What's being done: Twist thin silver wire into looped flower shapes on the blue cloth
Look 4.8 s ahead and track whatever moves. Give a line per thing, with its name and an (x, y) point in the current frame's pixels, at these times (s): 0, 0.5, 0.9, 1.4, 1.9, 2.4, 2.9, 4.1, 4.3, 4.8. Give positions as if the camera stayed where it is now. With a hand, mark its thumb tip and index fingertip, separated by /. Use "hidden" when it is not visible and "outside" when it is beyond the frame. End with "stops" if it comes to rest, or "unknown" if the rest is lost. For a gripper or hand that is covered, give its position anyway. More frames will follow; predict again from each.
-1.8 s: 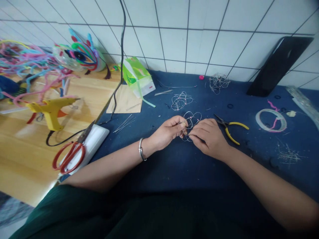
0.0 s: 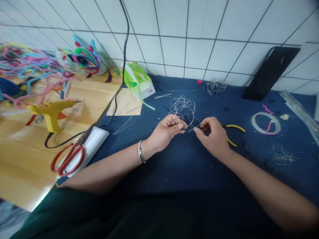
left hand: (184, 125)/(181, 123) (187, 130)/(184, 127) (183, 125)/(179, 122) (186, 133)/(190, 127) (186, 132)/(189, 130) (186, 131)/(186, 131) stops
right hand: (197, 129)/(200, 128) (192, 132)/(194, 135) (193, 131)/(196, 135) (192, 134)/(193, 137) (192, 134)/(193, 138) (191, 134)/(194, 134) (195, 131)/(195, 135) (197, 127)/(197, 132) (197, 126)/(198, 132) (196, 128)/(200, 133)

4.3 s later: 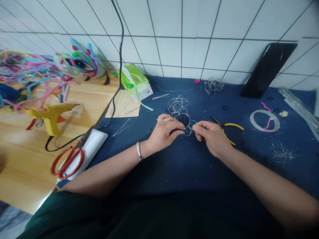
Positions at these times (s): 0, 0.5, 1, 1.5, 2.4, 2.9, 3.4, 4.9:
right hand: (194, 126)/(195, 132) (193, 127)/(197, 133) (193, 131)/(195, 136) (193, 131)/(192, 135) (193, 134)/(193, 138) (193, 135)/(191, 138) stops

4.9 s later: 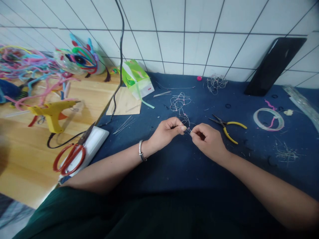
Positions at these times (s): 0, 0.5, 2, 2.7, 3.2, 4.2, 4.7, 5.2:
silver wire flower with looped petals: (185, 123) (184, 122) (187, 125) (186, 128) (185, 128) (184, 131) (182, 128) (185, 133)
left hand: (186, 127)/(183, 131) (187, 128)/(183, 135) (184, 126)/(182, 130) (185, 125)/(182, 132) (187, 126)/(184, 133) (184, 123)/(184, 132) (181, 121)/(182, 128) (188, 131)/(185, 140)
right hand: (195, 134)/(193, 137) (194, 134)/(192, 136) (195, 129)/(195, 133) (194, 132)/(193, 136) (193, 134)/(192, 138) (190, 139)/(192, 142) (191, 134)/(194, 138) (188, 136)/(189, 132)

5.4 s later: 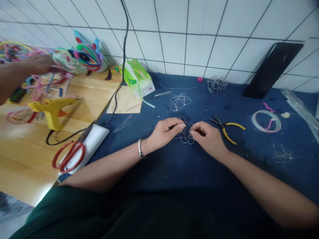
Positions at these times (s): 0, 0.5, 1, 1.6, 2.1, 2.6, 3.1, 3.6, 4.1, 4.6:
silver wire flower with looped petals: (186, 131) (191, 122) (186, 124) (183, 122) stops
left hand: (184, 126)/(184, 130) (178, 125)/(175, 125) (183, 132)/(182, 130) (178, 131)/(178, 125) (177, 127)/(174, 122) (177, 129)/(176, 121) (176, 130)/(175, 121) (177, 128)/(174, 120) (177, 127)/(175, 122) (177, 127)/(175, 122)
right hand: (192, 132)/(192, 132) (201, 122)/(201, 123) (195, 126)/(196, 127) (193, 129)/(193, 128) (194, 129)/(194, 128) (194, 129)/(194, 119) (193, 132)/(191, 122) (193, 131)/(192, 123) (193, 130)/(193, 123) (194, 130)/(195, 119)

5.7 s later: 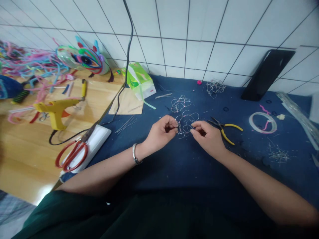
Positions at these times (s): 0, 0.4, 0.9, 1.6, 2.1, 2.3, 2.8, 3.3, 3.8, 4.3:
left hand: (177, 130)/(177, 126) (179, 133)/(180, 129) (180, 131)/(180, 127) (174, 128)/(174, 121) (170, 128)/(175, 117) (169, 127)/(173, 120) (172, 127)/(173, 122) (171, 127)/(176, 121) stops
right hand: (193, 131)/(191, 127) (190, 132)/(187, 125) (189, 132)/(189, 129) (194, 130)/(191, 131) (194, 136)/(189, 136) (194, 139)/(190, 137) (193, 136)/(189, 135) (196, 127)/(191, 123) (196, 127)/(192, 123) (188, 125)/(190, 126)

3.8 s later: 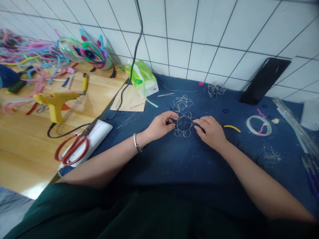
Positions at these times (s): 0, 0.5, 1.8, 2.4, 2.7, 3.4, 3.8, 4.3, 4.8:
left hand: (174, 126)/(179, 119) (174, 127)/(181, 120) (181, 126)/(180, 124) (180, 124)/(181, 125) (182, 122)/(183, 123) (184, 122)/(185, 124) (179, 122)/(184, 117) (171, 121)/(181, 114) (174, 122)/(179, 108)
right hand: (198, 126)/(193, 122) (189, 124)/(191, 126) (190, 124)/(191, 126) (192, 123)/(192, 125) (191, 122)/(191, 124) (191, 122)/(186, 122) (192, 122)/(187, 123) (196, 123)/(189, 126) (196, 121)/(193, 121)

